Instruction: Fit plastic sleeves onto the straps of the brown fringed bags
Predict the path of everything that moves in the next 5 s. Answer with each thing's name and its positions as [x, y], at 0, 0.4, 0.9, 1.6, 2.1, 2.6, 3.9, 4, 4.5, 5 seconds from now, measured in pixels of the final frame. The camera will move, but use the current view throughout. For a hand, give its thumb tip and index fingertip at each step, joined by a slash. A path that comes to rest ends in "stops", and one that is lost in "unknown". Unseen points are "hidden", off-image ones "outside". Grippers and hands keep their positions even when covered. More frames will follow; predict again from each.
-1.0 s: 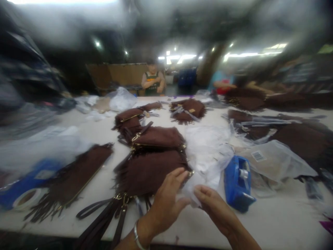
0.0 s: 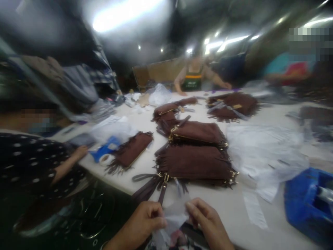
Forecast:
brown fringed bag: [194, 164] [194, 164] [194, 164] [186, 164] [187, 163] [186, 163] [191, 162] stops
long clear plastic sleeve: [172, 221] [149, 233] [148, 237] [133, 242] [133, 242] [134, 244] [141, 219] [142, 218] [151, 206] [155, 199]
left hand: [167, 224]/[163, 226] [155, 224]/[158, 217] [150, 217]/[146, 223] [139, 222]/[137, 225] [141, 222]/[139, 226] [142, 225]/[142, 227] [146, 206]/[145, 213] [149, 201]/[149, 209] [157, 182]/[162, 185] [161, 177]/[163, 182]
right hand: [189, 204]/[190, 215] [161, 214]/[165, 225] [162, 222]/[163, 226] [150, 210]/[156, 217] [150, 210]/[156, 217] [150, 210]/[155, 217] [160, 181]/[161, 186] [160, 181]/[161, 186] [163, 182]/[162, 186] [164, 185]/[166, 183]

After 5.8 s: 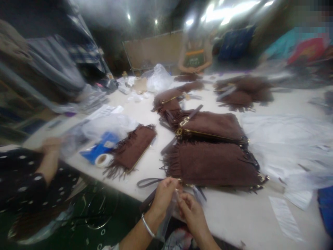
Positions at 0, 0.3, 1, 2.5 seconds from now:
long clear plastic sleeve: [168, 217] [172, 220] [172, 216] [161, 212]
left hand: [179, 181]/[179, 183] [181, 180]/[180, 186] [180, 189]/[180, 192] [178, 189]/[176, 190]
right hand: [178, 196]/[179, 203] [181, 195]/[182, 199] [185, 190]/[185, 195] [187, 191]/[185, 195]

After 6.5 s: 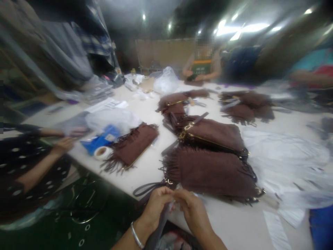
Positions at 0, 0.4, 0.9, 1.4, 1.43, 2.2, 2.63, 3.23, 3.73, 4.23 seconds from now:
brown fringed bag: [208, 173] [206, 172] [206, 173] [208, 173] [208, 173] [215, 175] [215, 176] [214, 177] [212, 174] [211, 174]
long clear plastic sleeve: [160, 224] [162, 225] [165, 222] [167, 223] [167, 223] [173, 211] [169, 221] [168, 237] [168, 237] [164, 242]
left hand: [174, 199]/[175, 198] [172, 204]/[175, 199] [176, 199]/[174, 202] [175, 198]/[174, 201] [175, 198]/[174, 201] [177, 200]/[180, 202] [173, 198]/[172, 202] [174, 205]/[175, 204] unknown
right hand: [183, 203]/[172, 197] [180, 200]/[172, 198] [179, 199]/[177, 189] [182, 202]/[177, 187] [183, 203]/[177, 187] [181, 201]/[176, 198] [182, 202]/[177, 203] [184, 207]/[179, 208] [183, 210]/[179, 208] [183, 210]/[178, 208]

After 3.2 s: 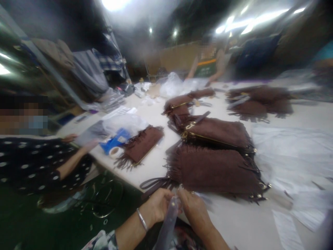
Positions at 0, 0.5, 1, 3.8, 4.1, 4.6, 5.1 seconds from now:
brown fringed bag: [213, 172] [210, 169] [209, 169] hidden [210, 170] [204, 170] [209, 174]
long clear plastic sleeve: [169, 224] [168, 222] [164, 226] hidden hidden [176, 212] [176, 212]
short clear plastic sleeve: [287, 230] [287, 230] [287, 230] [287, 230] [287, 230] [287, 230] [277, 231]

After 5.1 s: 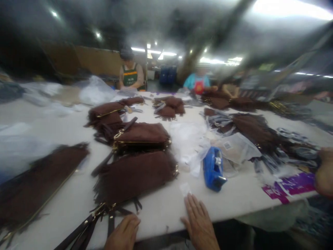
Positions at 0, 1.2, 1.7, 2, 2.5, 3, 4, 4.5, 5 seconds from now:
short clear plastic sleeve: [186, 190] [163, 230] [133, 244] outside hidden hidden [91, 240] [95, 241] [100, 240]
right hand: [185, 215]/[185, 198] [172, 233]/[169, 228] outside/[140, 244] unknown

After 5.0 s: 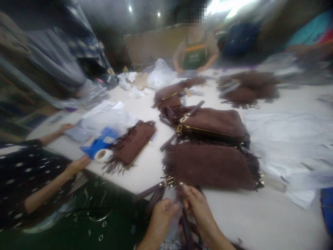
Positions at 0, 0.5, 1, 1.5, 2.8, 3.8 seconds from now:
short clear plastic sleeve: [176, 210] [176, 206] [178, 209] [181, 204] [182, 202] [181, 200]
left hand: [182, 205]/[181, 210] [179, 194]/[182, 199] [181, 193]/[181, 187] [182, 191]/[183, 187] [182, 183]/[180, 189] [180, 184]/[180, 187]
right hand: [185, 186]/[181, 192] [185, 186]/[181, 192] [183, 194]/[183, 201] [188, 192]/[188, 199] [186, 190]/[185, 189] [184, 189]/[181, 190]

